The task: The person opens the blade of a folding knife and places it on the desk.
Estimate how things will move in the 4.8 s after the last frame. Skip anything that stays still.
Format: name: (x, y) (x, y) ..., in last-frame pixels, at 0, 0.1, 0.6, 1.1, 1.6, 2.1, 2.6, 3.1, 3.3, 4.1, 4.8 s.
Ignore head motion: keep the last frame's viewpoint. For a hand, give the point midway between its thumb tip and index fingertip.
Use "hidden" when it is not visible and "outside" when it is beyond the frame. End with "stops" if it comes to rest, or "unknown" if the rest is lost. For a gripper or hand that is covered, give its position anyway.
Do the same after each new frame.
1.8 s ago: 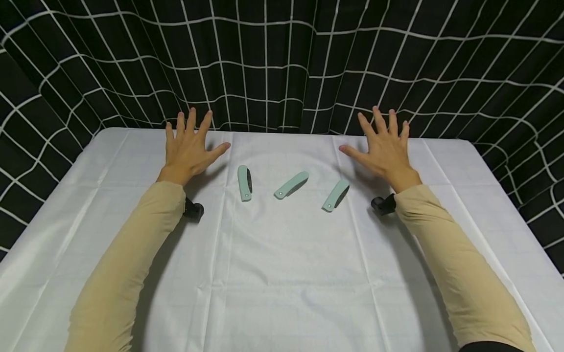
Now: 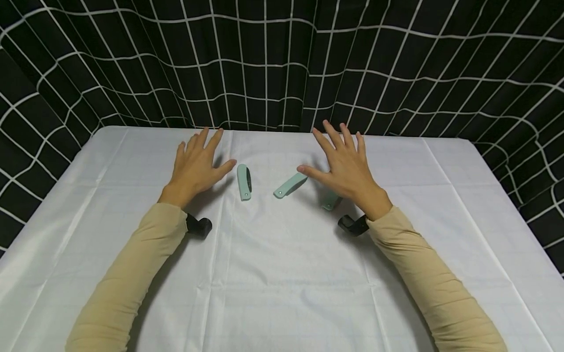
left hand: (245, 148) (246, 150) (251, 153) (255, 159) (259, 168) (260, 173) (259, 175) (259, 176) (259, 175) (260, 171) (265, 165)
right hand: (316, 152) (313, 153) (297, 162) (278, 173) (266, 183) (265, 191) (266, 195) (266, 196) (265, 196) (266, 194) (274, 174)

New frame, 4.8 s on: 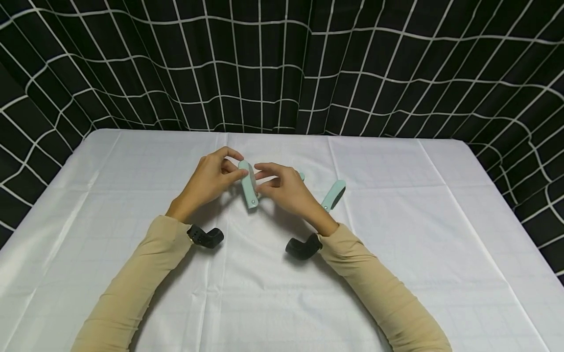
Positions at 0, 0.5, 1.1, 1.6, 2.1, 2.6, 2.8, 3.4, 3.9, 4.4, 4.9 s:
mint green folding knife: (248, 184) (256, 182) (260, 183) (262, 189) (260, 187) (261, 192) (262, 191) (256, 184) (261, 191) (261, 185) (259, 170)
left hand: (261, 167) (268, 165) (272, 165) (271, 170) (269, 169) (272, 174) (271, 175) (261, 168) (267, 180) (264, 175) (257, 163)
right hand: (270, 177) (277, 171) (278, 171) (279, 175) (278, 172) (278, 177) (280, 175) (285, 170) (286, 175) (290, 168) (301, 158)

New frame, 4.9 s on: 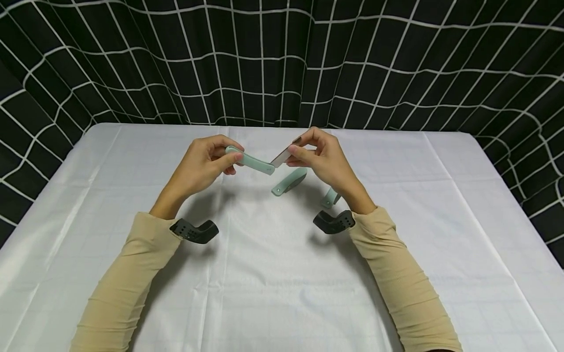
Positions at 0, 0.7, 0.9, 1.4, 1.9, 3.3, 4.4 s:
mint green folding knife: (261, 165) (262, 173) (262, 175) (264, 175) (269, 159) (270, 145) (272, 149)
left hand: (258, 158) (262, 167) (262, 172) (263, 173) (263, 159) (262, 154) (265, 155)
right hand: (303, 152) (297, 157) (295, 159) (298, 161) (309, 147) (313, 140) (317, 146)

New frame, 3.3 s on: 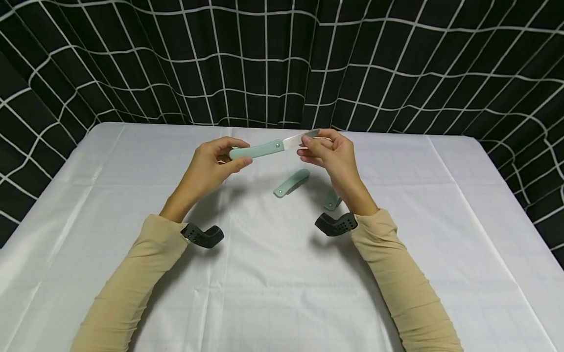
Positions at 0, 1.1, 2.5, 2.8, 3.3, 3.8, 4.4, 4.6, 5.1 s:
left hand: (265, 156) (268, 156) (270, 159) (273, 161) (282, 168) (290, 178) (293, 190) stops
right hand: (317, 141) (320, 148) (314, 155) (315, 157) (318, 164) (318, 170) (316, 174) (316, 174) (315, 169)

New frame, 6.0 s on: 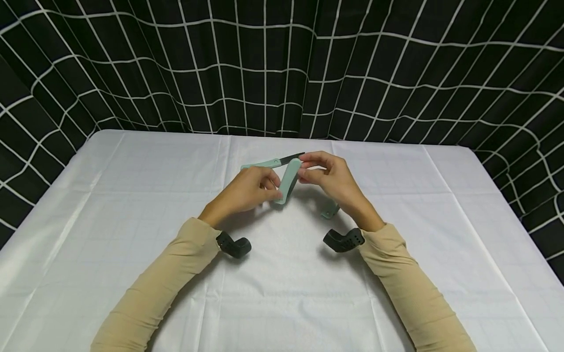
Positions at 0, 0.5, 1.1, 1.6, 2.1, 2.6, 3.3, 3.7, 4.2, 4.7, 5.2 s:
mint green folding knife: (288, 181) (289, 179) (288, 188) (286, 188) (289, 193) (290, 187) (291, 191) (291, 189) (292, 179) (294, 170) (294, 156)
left hand: (293, 191) (296, 184) (296, 179) (292, 177) (296, 182) (288, 180) (292, 185) (291, 183) (287, 174) (285, 167) (282, 156)
right hand: (311, 167) (307, 171) (305, 176) (305, 174) (302, 179) (312, 169) (309, 174) (312, 174) (321, 164) (328, 155) (335, 146)

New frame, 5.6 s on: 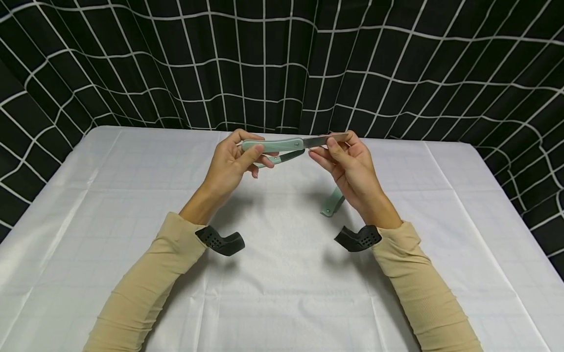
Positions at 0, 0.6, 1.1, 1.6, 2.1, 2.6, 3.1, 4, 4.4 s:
mint green folding knife: (293, 145) (293, 148) (294, 156) (287, 160) (284, 168) (282, 175) stops
left hand: (278, 147) (280, 153) (278, 162) (271, 165) (268, 173) (268, 179) (267, 180) (268, 178) (274, 178)
right hand: (337, 142) (335, 143) (336, 148) (333, 153) (327, 160) stops

